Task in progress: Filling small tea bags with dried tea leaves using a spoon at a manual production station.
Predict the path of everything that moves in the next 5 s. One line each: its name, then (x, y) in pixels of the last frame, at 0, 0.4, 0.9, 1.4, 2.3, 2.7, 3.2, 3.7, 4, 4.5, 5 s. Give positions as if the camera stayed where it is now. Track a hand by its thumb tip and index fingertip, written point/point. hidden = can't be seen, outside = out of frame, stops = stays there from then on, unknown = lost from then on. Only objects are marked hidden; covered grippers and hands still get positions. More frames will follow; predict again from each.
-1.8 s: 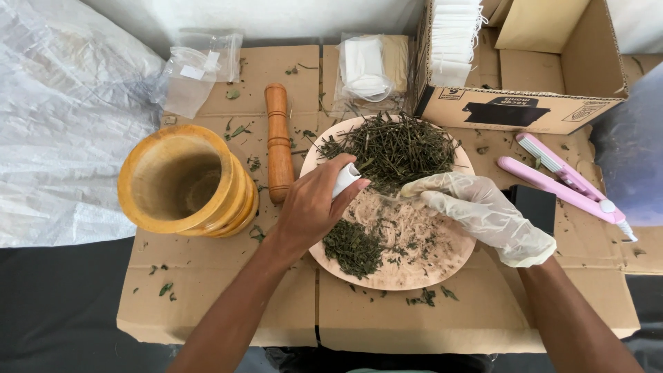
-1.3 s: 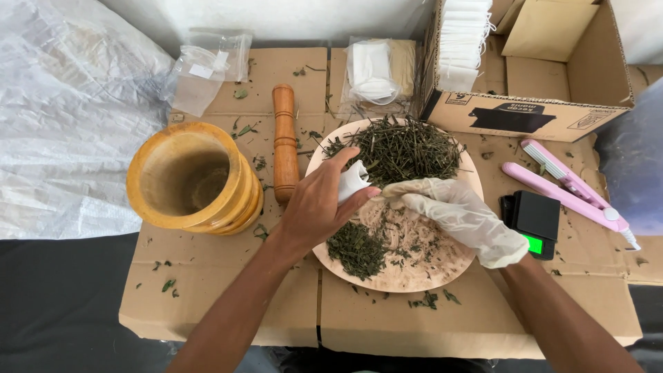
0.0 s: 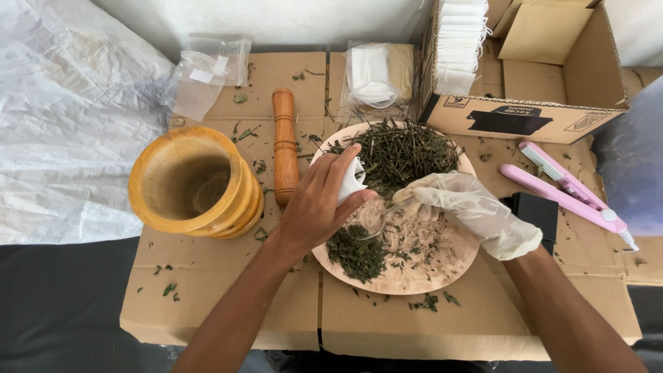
white tea bag: (352, 180) (354, 183) (364, 187) (355, 180) (364, 192) (399, 199) (391, 205) (394, 204) (392, 183) (406, 180) (409, 176)
clear plastic spoon: (381, 219) (421, 169) (391, 182) (422, 170) hidden hidden hidden hidden hidden hidden hidden
left hand: (375, 195)/(360, 147) (377, 201)/(361, 150) (382, 206)/(367, 154) (373, 196)/(361, 151) (392, 219)/(368, 155) (371, 188)/(376, 193) (378, 199)/(383, 201) (380, 202)/(379, 201) (373, 193)/(374, 192) (376, 192)/(367, 159) (381, 197)/(372, 169)
right hand: (417, 189)/(404, 189) (475, 151)/(453, 148) (416, 189)/(401, 173) (462, 180)/(448, 170) (385, 207)/(387, 190) (390, 178)/(385, 164) (389, 199)/(388, 184) (390, 208)/(393, 191) (379, 212)/(382, 170) (371, 210)/(383, 186) (385, 204)/(384, 189)

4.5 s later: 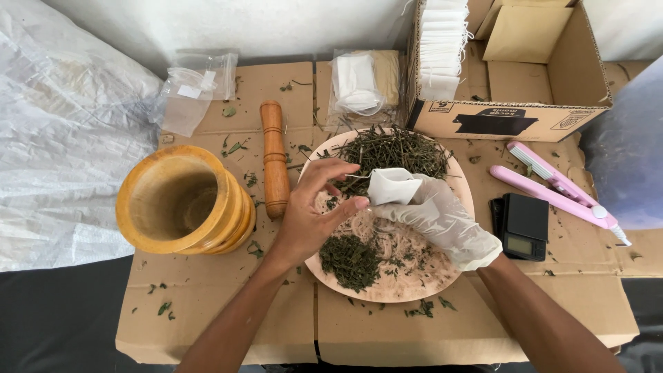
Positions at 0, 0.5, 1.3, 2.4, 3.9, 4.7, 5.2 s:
white tea bag: (393, 188) (395, 183) (378, 186) (374, 185) (367, 185) (373, 203) (377, 205)
left hand: (362, 202)/(352, 169) (367, 207)/(358, 178) (363, 201)/(361, 198) (363, 203)/(359, 202) (363, 202)/(356, 205) (369, 212)/(356, 214) (369, 210)/(361, 213)
right hand: (359, 219)/(370, 194) (373, 212)/(372, 197) (368, 215)/(378, 204) (361, 228)/(365, 210) (372, 216)/(365, 221) (392, 211)/(380, 201) (378, 204)/(379, 194)

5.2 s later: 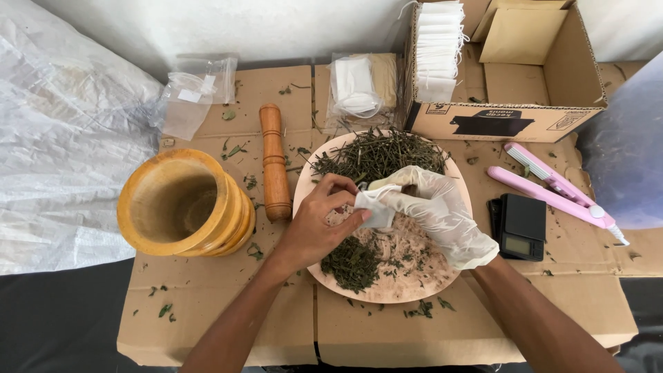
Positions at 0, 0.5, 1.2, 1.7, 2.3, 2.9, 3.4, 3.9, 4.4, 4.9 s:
white tea bag: (376, 207) (379, 210) (380, 197) (378, 191) (372, 188) (374, 193) (377, 195) (385, 196) (388, 190) (383, 192)
left hand: (368, 212)/(360, 215) (368, 214)/(362, 215) (364, 207)/(363, 202) (363, 206)/(362, 198) (366, 205)/(363, 199) (362, 202)/(352, 207) (366, 206)/(346, 214) (372, 214)/(368, 189) (372, 215)/(364, 213) (374, 217)/(366, 214)
right hand: (376, 206)/(377, 196) (378, 210)/(381, 201) (390, 192)/(391, 175) (539, 245)/(521, 220) (490, 221)/(466, 199) (373, 216)/(368, 218) (378, 224)/(371, 221) (370, 238)/(372, 213) (372, 232)/(370, 210) (377, 227)/(372, 215)

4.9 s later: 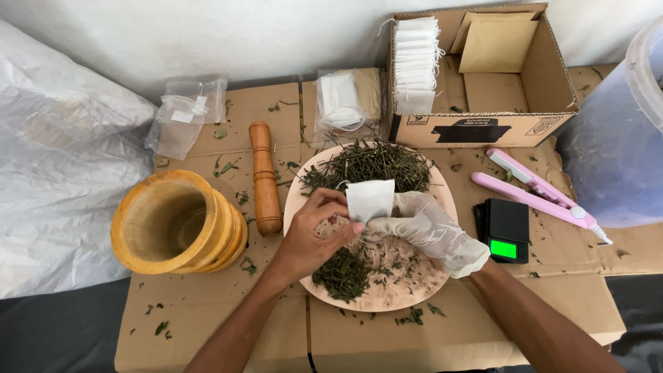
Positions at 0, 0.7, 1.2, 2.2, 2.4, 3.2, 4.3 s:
white tea bag: (370, 202) (363, 204) (371, 214) (380, 213) (397, 203) (519, 217) (537, 188)
left hand: (360, 227)/(354, 224) (357, 227)/(356, 225) (364, 237)/(360, 231) (365, 232)/(361, 230) (364, 228)/(366, 223) (353, 223)/(364, 206) (350, 218)/(361, 203)
right hand: (364, 237)/(359, 224) (362, 235)/(365, 219) (363, 218)/(373, 206) (376, 203)/(382, 201) (403, 189)/(409, 188) (566, 197)/(586, 214) (562, 174)/(583, 148)

